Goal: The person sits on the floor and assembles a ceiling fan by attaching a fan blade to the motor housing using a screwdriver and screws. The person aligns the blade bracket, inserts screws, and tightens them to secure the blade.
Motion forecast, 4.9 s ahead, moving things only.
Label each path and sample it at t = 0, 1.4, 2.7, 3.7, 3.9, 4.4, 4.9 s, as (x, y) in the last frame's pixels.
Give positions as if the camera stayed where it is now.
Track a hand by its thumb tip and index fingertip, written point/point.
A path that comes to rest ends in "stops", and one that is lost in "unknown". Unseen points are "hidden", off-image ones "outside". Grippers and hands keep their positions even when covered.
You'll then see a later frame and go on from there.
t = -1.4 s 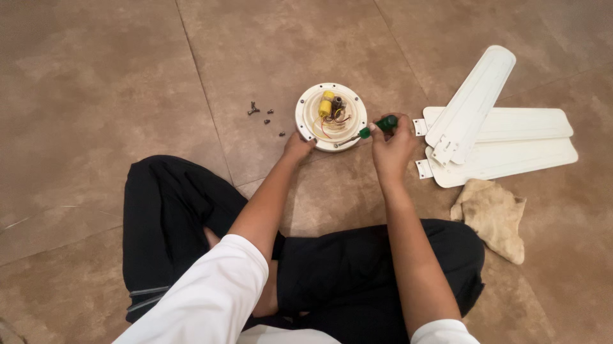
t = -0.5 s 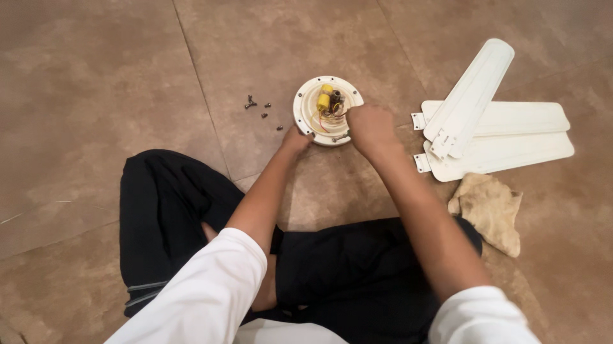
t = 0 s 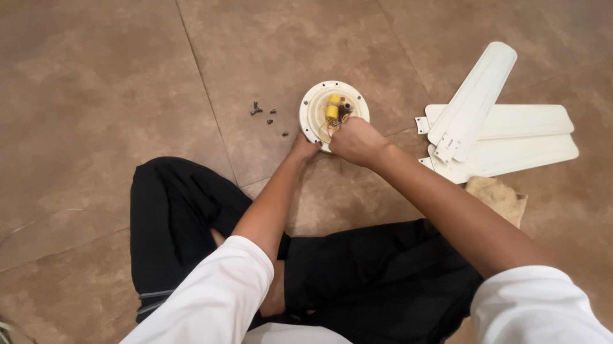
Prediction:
green-handled screwdriver: hidden (360, 137) (365, 140) (359, 138) (355, 145) stops
right hand: (346, 148)/(352, 150) (368, 137)/(372, 141) (368, 150)/(383, 145) (371, 137)/(372, 131) (367, 146)/(369, 138) (364, 150)/(370, 145) (367, 148)/(371, 146)

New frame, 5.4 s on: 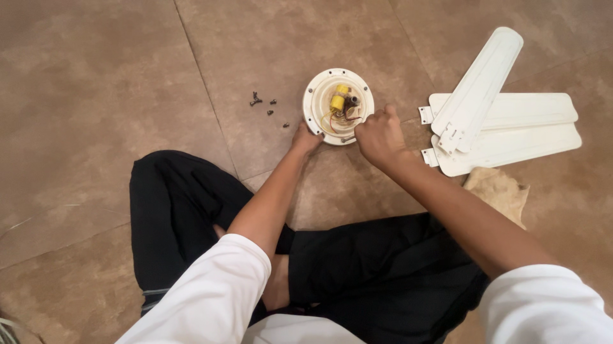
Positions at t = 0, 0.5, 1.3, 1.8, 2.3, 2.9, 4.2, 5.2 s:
green-handled screwdriver: (355, 137) (360, 140) (358, 131) (366, 130) (362, 137) (387, 148) (361, 141) (349, 141)
right hand: (369, 136)/(373, 140) (375, 145)/(376, 145) (367, 130)/(370, 128) (373, 131)/(374, 126) (377, 146)/(381, 147) (392, 151)/(392, 153) (370, 148)/(366, 144) (362, 148)/(366, 152)

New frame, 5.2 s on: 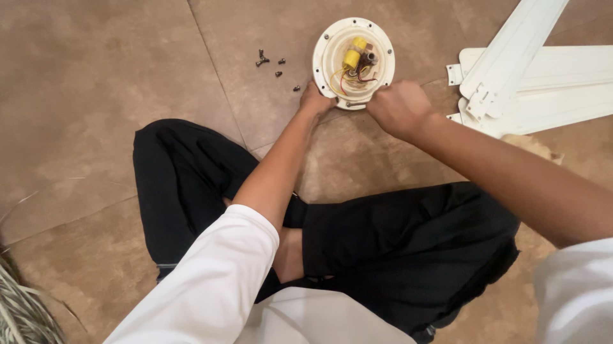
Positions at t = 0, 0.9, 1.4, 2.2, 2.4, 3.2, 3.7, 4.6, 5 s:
green-handled screwdriver: (369, 101) (387, 111) (430, 102) (409, 108) (410, 101) (402, 105) (401, 104) (406, 83) (420, 73)
left hand: (339, 99)/(328, 80) (337, 95)/(331, 82) (315, 76)/(289, 60) (365, 109)/(337, 57) (365, 111)/(337, 57) (371, 112)/(337, 60) (373, 108)/(338, 61) (332, 85)/(312, 63) (320, 76)/(318, 79)
right hand: (384, 110)/(388, 115) (390, 118)/(398, 116) (433, 110)/(435, 102) (414, 112)/(419, 110) (415, 107)/(415, 104) (412, 105)/(423, 107) (411, 106)/(423, 105) (423, 81)/(427, 88) (423, 78)/(427, 69)

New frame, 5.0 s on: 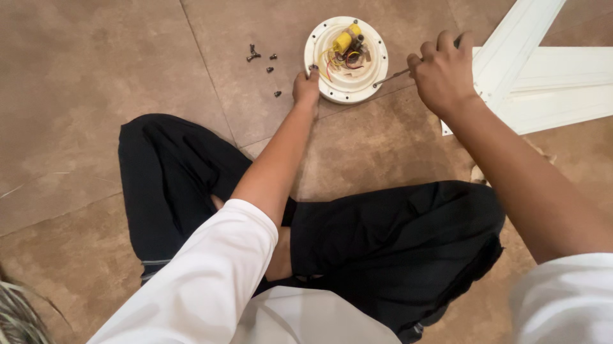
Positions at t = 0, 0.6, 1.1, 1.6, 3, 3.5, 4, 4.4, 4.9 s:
green-handled screwdriver: (414, 67) (408, 70) (403, 76) (405, 80) (398, 78) (402, 83) (402, 83) (397, 76) (434, 51)
left hand: (315, 70)/(313, 73) (317, 71)/(314, 74) (322, 75)/(321, 74) (324, 71)/(323, 72) (326, 69)/(324, 70) (326, 68)/(323, 69) (327, 77)/(323, 76) (358, 93)/(352, 87) (345, 85)/(320, 79)
right hand: (416, 72)/(421, 63) (417, 71)/(420, 69) (409, 84)/(410, 74) (414, 84)/(413, 75) (414, 73)/(420, 70) (417, 78)/(423, 74) (421, 80)/(425, 80) (408, 76)/(422, 82) (433, 56)/(442, 54)

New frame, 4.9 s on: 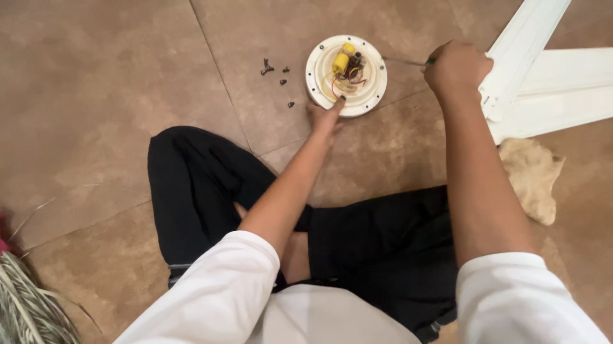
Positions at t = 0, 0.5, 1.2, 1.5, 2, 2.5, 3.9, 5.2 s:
green-handled screwdriver: (427, 64) (408, 65) (397, 72) (405, 79) (406, 78) (413, 71) (395, 87) (413, 86)
left hand: (345, 98)/(320, 94) (342, 112)/(310, 57) (342, 113)/(316, 55) (338, 115)/(324, 53) (341, 112)/(324, 51) (338, 114)/(321, 53) (332, 116)/(326, 55) (338, 119)/(324, 59)
right hand: (427, 69)/(435, 66) (425, 58)/(425, 59) (410, 67)/(418, 70) (419, 82)/(421, 80) (409, 81)/(418, 83) (423, 72)/(423, 72) (412, 87)/(414, 90) (415, 92)/(416, 91)

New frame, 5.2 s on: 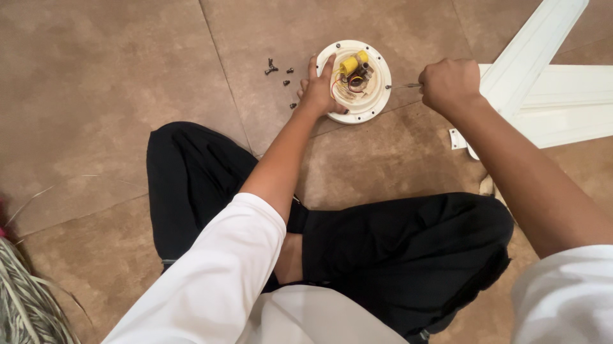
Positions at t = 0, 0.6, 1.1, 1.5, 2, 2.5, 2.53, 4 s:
green-handled screwdriver: (422, 85) (409, 82) (406, 80) (406, 83) (422, 96) (433, 101) (434, 100) (422, 90)
left hand: (344, 116)/(333, 55) (344, 112)/(339, 50) (344, 109)/(341, 48) (345, 112)/(340, 51) (334, 108)/(337, 45) (325, 93)/(295, 38) (332, 91)/(297, 42) (362, 110)/(320, 63)
right hand: (424, 92)/(425, 90) (422, 79)/(424, 84) (422, 82)/(422, 82) (411, 86)/(419, 76) (425, 101)/(422, 98) (433, 101)/(433, 100) (433, 100)/(433, 99) (434, 92)/(426, 90)

